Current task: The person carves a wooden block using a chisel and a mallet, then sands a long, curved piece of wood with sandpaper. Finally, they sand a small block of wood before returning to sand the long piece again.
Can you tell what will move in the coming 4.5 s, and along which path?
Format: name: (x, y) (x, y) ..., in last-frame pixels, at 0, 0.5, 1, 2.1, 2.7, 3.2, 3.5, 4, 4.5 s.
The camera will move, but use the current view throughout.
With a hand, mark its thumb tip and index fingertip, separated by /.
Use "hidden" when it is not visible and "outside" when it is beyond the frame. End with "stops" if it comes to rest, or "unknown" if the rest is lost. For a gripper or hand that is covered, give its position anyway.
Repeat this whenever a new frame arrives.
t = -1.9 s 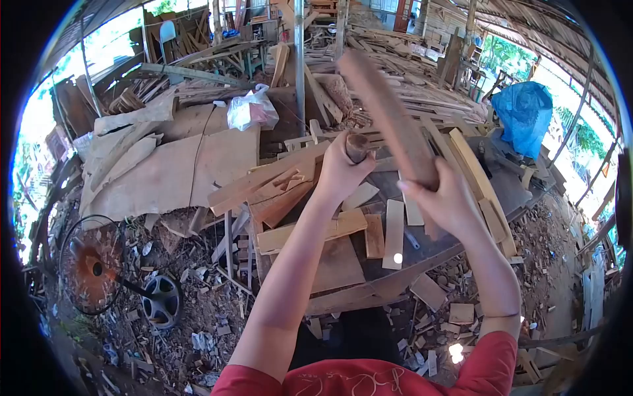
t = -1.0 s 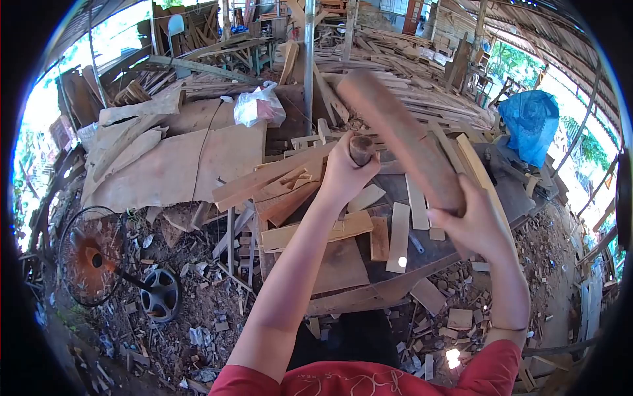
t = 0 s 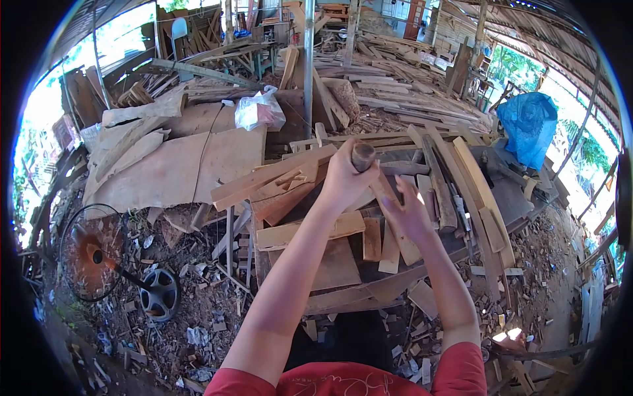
wooden-handled chisel: (362, 160) (348, 175) (357, 170) (380, 183) (352, 184) (329, 179) (329, 177) (345, 154) (346, 154)
left hand: (376, 164)/(368, 154) (339, 228)/(325, 206) (335, 236)/(311, 219) (335, 235)/(310, 219) (334, 235)/(311, 218) (334, 235)/(311, 219) (334, 234)/(311, 216) (373, 163)/(360, 134) (363, 150)/(352, 149)
right hand: (384, 201)/(399, 177) (339, 145)/(346, 151) (363, 130)/(362, 142) (403, 149)/(405, 155) (360, 150)/(363, 153) (318, 156)/(325, 159) (314, 155)/(322, 157) (321, 163)/(326, 153) (383, 215)/(403, 211)

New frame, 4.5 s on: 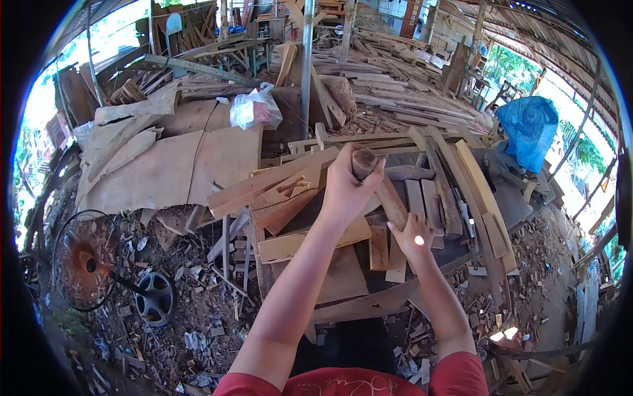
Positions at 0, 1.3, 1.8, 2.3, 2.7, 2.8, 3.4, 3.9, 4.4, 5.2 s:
long reddish wooden mallet club: (396, 213) (491, 129) (392, 173) (416, 143) (414, 168) (491, 133) (428, 175) (402, 206) (374, 222) (374, 222)
wooden-handled chisel: (363, 166) (360, 165) (353, 166) (352, 163) (351, 165) (353, 164) (357, 163) (360, 167) (355, 169) (358, 181)
left hand: (381, 163)/(370, 161) (375, 168)/(364, 158) (375, 162)/(361, 153) (371, 163)/(359, 157) (372, 163)/(360, 159) (370, 165)/(360, 159) (377, 166)/(365, 157) (376, 167)/(365, 165) (373, 168)/(362, 165) (335, 253)/(314, 228)
right hand: (391, 224)/(410, 219) (479, 170)/(474, 154) (417, 214)/(428, 173) (432, 190)/(455, 151) (426, 192)/(441, 159) (449, 157)/(460, 136) (425, 188)/(434, 159) (401, 222)/(416, 211) (388, 193)/(399, 174) (354, 135)/(362, 141)

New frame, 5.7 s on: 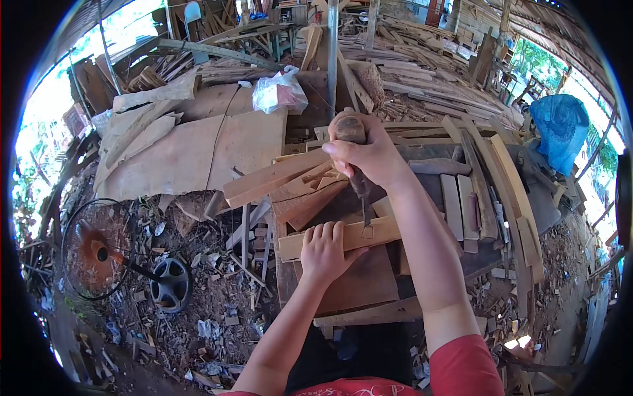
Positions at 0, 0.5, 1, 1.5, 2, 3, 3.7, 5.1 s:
wooden-handled chisel: (358, 176) (389, 183) (413, 199) (415, 194) (412, 199) (411, 206) (428, 221) (396, 188)
left hand: (365, 247)/(341, 225) (367, 253)/(342, 226) (364, 251)/(341, 228) (364, 250)/(340, 228) (364, 250)/(340, 228) (364, 249)/(340, 227) (362, 249)/(340, 227) (410, 205)/(404, 171)
right hand: (327, 147)/(338, 144) (380, 140)/(390, 140) (471, 144)/(436, 141) (464, 142)/(439, 152) (457, 145)/(432, 158) (454, 156)/(432, 169) (497, 201)/(466, 197) (407, 147)/(403, 141)

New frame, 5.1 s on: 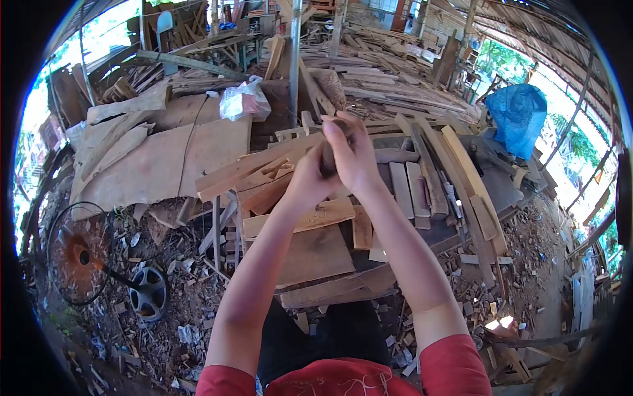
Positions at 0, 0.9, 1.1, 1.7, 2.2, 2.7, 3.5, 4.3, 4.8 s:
long reddish wooden mallet club: hidden (369, 189) (369, 190) (372, 192) (444, 98) (399, 92) (498, 69) (421, 96) (341, 185)
wooden-handled chisel: (328, 160) (312, 146) (314, 147) (330, 149) (334, 150) (301, 147) (313, 146) (308, 148) (270, 175)
left hand: (344, 175)/(338, 149) (330, 149)/(323, 150) (332, 149)/(324, 149) (342, 152)/(335, 150) (348, 154)/(338, 149) (319, 147)/(313, 150) (330, 149)/(323, 148) (328, 151)/(321, 150) (279, 161)/(275, 162)
right hand: (328, 124)/(330, 124) (371, 206)/(385, 199) (373, 208)/(387, 201) (379, 220)/(394, 204) (421, 167)/(427, 147) (404, 160)/(421, 128) (459, 104)/(464, 111) (397, 146)/(421, 127) (342, 213)/(365, 198)

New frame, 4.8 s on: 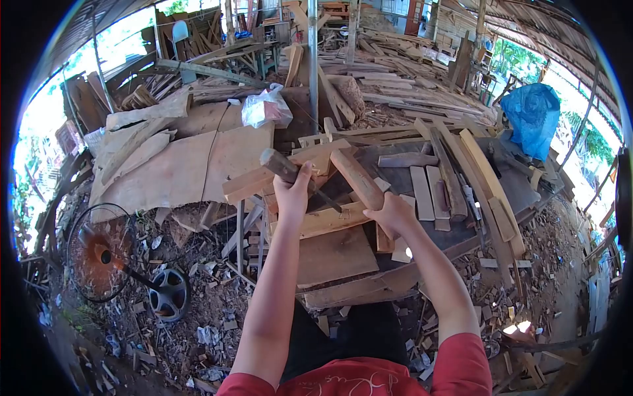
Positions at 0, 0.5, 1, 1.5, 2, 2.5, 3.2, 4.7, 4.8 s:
long reddish wooden mallet club: (365, 188) (366, 188) (368, 190) (364, 190) (438, 120) (471, 90) (459, 91) (374, 190) (375, 189)
wooden-handled chisel: (299, 177) (308, 174) (319, 169) (331, 161) (343, 158) (349, 157) (337, 158) (285, 202) (282, 211)
left hand: (307, 164)/(304, 166) (321, 163)/(316, 165) (337, 162)/(330, 163) (349, 160)/(341, 162) (357, 162)/(349, 155) (361, 162)/(354, 155) (352, 162)/(344, 157) (288, 186)/(284, 189) (282, 196)/(277, 199)
right hand: (366, 214)/(388, 200) (362, 215)/(387, 201) (362, 215)/(387, 206) (358, 216)/(383, 204) (426, 155)/(428, 153) (448, 154)/(455, 137) (460, 148)/(475, 113) (367, 211)/(387, 209) (368, 212)/(386, 209)

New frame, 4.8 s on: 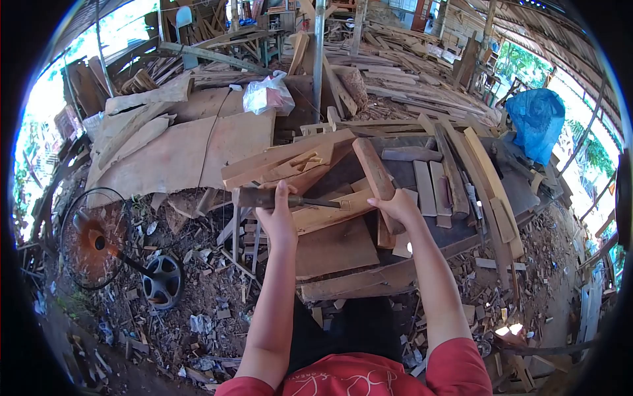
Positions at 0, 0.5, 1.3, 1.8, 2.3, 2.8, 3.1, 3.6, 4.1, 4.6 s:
wooden-handled chisel: (284, 199) (304, 187) (313, 191) (324, 189) (314, 199) (326, 212) (337, 218) (303, 205) (317, 216) (322, 223)
pale rectangular wooden block with mortise mark: (322, 214) (328, 222) (330, 230) stops
left hand: (285, 183)/(279, 186) (323, 176)/(315, 175) (338, 185)/(328, 179) (350, 187)/(341, 181) (341, 191)/(330, 187) (356, 204)/(341, 198) (360, 206)/(346, 200) (328, 193)/(315, 189) (341, 205)/(326, 203) (351, 210)/(335, 207)

